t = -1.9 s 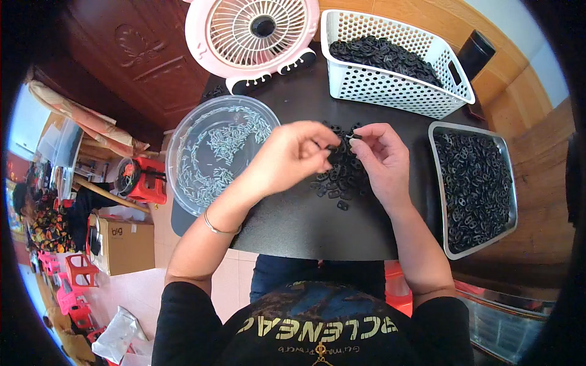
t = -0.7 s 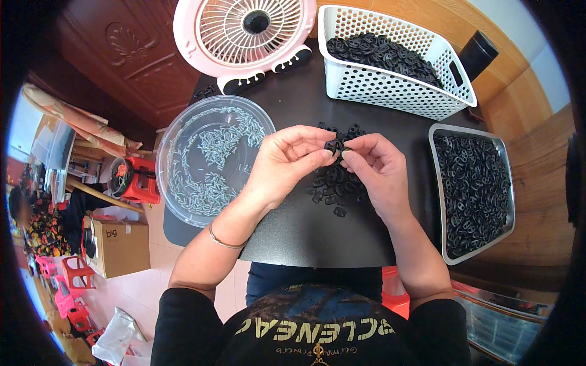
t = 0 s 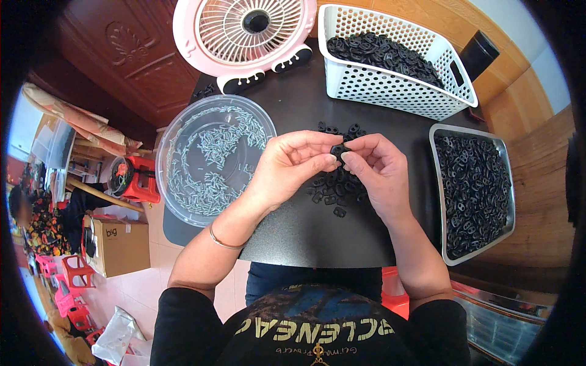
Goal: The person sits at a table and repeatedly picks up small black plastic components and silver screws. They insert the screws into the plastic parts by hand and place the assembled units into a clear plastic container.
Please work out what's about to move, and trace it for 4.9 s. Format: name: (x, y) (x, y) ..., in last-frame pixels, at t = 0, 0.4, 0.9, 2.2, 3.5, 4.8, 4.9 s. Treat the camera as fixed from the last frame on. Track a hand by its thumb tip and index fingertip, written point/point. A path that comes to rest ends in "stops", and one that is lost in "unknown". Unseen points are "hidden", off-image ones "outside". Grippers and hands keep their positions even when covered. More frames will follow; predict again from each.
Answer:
black plastic buckle piece: (342, 152) (343, 152) (341, 153) (332, 161) (340, 161) hidden hidden
left hand: (331, 159)/(338, 140) (331, 160)/(338, 140) (333, 160)/(339, 142) (348, 196)/(353, 160) (328, 158)/(329, 136) (231, 168)/(237, 160) (232, 170)/(237, 161)
right hand: (347, 157)/(349, 146) (348, 158)/(349, 147) (346, 159)/(349, 152) (339, 170)/(343, 157) (331, 172)/(332, 147) (369, 67)/(390, 38) (366, 79)/(385, 49)

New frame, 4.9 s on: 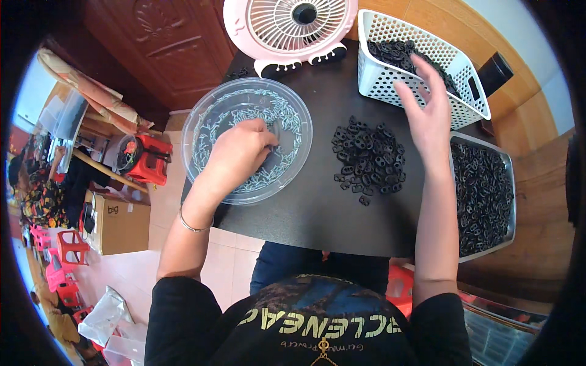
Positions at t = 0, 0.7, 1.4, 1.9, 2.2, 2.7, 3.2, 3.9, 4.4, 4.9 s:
black plastic buckle piece: (364, 200) (365, 198) (369, 136) (370, 137) (371, 137) (370, 139) (371, 135) (368, 139) stops
small silver screw: hidden (333, 142) (363, 133) (365, 138) (366, 138) (368, 140) (363, 133) stops
left hand: (265, 149)/(272, 141) (324, 147)/(322, 143) (355, 133)/(358, 123) (359, 140)/(359, 120) (359, 139)/(359, 121) (363, 143)/(359, 114) (360, 132)/(361, 142) (361, 143)/(359, 143) (361, 140)/(360, 140) (359, 136)/(360, 136)
right hand: (403, 82)/(421, 58) (369, 203)/(368, 193) (379, 141)/(374, 129) (375, 143)/(375, 134) (375, 143)/(375, 133) (375, 145)/(375, 136) (377, 142)/(377, 132) (374, 144)/(373, 137) stops

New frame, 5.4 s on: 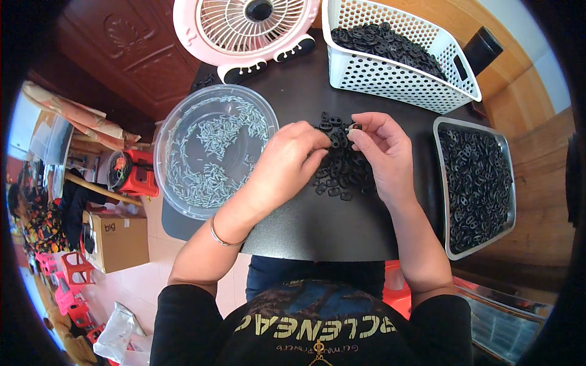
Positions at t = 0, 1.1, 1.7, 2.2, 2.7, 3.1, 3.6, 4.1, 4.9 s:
black plastic buckle piece: (354, 128) (341, 135) (340, 139) (345, 134) (342, 134) (339, 135) (338, 135) (339, 137) (335, 144)
black plastic buckle piece: hidden (330, 133) (332, 136) (323, 135) (329, 132) (335, 135) (334, 135) (335, 137) (334, 144)
left hand: (322, 152)/(324, 142) (325, 137)/(328, 130) (324, 137)/(332, 127) (321, 133)/(329, 122) (324, 135)/(326, 121) (327, 139)/(330, 126) stops
right hand: (354, 135)/(355, 119) (346, 140)/(344, 129) (343, 145)/(341, 132) (349, 140)/(350, 130) (348, 141)/(346, 129) (345, 143)/(347, 129) (345, 144)/(347, 134) unknown

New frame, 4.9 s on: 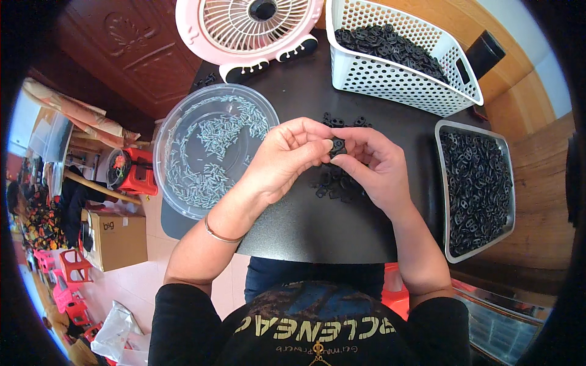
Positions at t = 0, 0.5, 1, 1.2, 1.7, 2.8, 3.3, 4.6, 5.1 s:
black plastic buckle piece: (321, 193) (321, 193) (321, 193) (321, 193) (321, 193) (312, 187) (332, 143) (342, 137) (345, 130)
small silver screw: hidden hidden hidden hidden hidden (296, 119) (329, 124) (338, 137) (336, 126)
left hand: (326, 142)/(331, 131) (329, 149)/(332, 130) (330, 149)/(330, 127) (331, 152)/(331, 130) (251, 99)/(251, 82) (284, 126)/(282, 122) (326, 127)/(330, 118) (335, 141)/(327, 101) (333, 129)/(334, 123)
right hand: (338, 160)/(338, 134) (334, 169)/(339, 146) (333, 168)/(338, 144) (333, 167)/(338, 146) (401, 24)/(419, 15) (320, 186)/(319, 182) (340, 149)/(337, 140) (347, 144)/(348, 133) (354, 136)/(352, 125)

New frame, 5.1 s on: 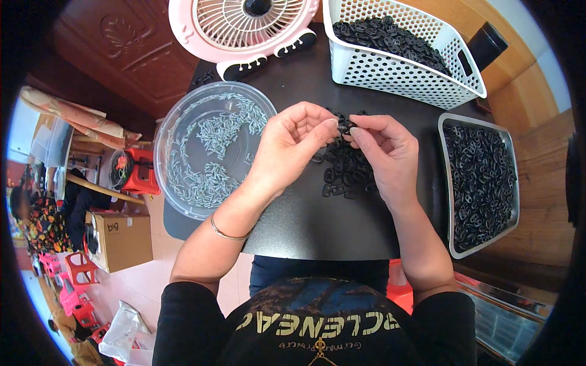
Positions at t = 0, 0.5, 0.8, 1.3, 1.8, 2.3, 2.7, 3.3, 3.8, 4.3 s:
black plastic buckle piece: hidden hidden hidden (320, 159) (320, 159) (320, 159) (319, 155) (337, 126) (338, 132) (334, 126)
left hand: (334, 125)/(335, 118) (335, 131)/(335, 133) (334, 134)/(334, 131) (336, 128)/(334, 128) (334, 133)/(333, 132) (326, 134)/(321, 128) (313, 159)/(314, 147) (332, 130)/(335, 129) (332, 127)/(337, 123) (330, 131)/(334, 115)

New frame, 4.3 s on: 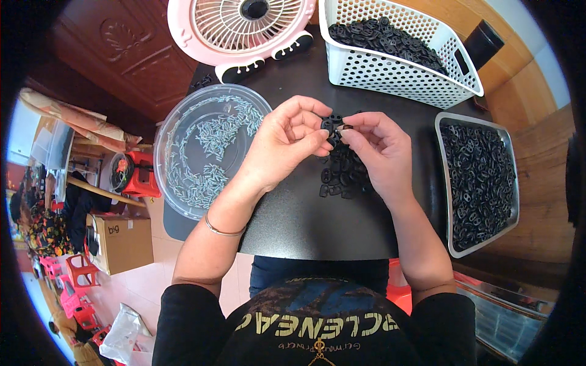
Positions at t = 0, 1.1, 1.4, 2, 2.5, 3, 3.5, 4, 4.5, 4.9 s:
black plastic buckle piece: (341, 126) (341, 128) (341, 130) (341, 130) (340, 131) (335, 134) (338, 143) (342, 143) hidden hidden
black plastic buckle piece: (329, 126) (334, 127) (335, 129) (336, 130) (336, 131) (333, 134) (335, 143) (339, 143) hidden hidden
left hand: (326, 132)/(329, 116) (328, 134)/(334, 115) (332, 136)/(337, 117) (331, 137)/(337, 120) (330, 137)/(338, 121) (324, 128)/(328, 116) (329, 136)/(326, 120) (329, 137)/(328, 118) (217, 119)/(218, 104) (236, 170)/(241, 162)
right hand: (348, 133)/(347, 122) (348, 133)/(349, 123) (348, 134)/(348, 125) (347, 136)/(348, 127) (348, 136)/(347, 128) (336, 149)/(338, 121) (331, 154)/(337, 132) (333, 153)/(336, 133) (390, 24)/(405, 20) (376, 98)/(374, 82)

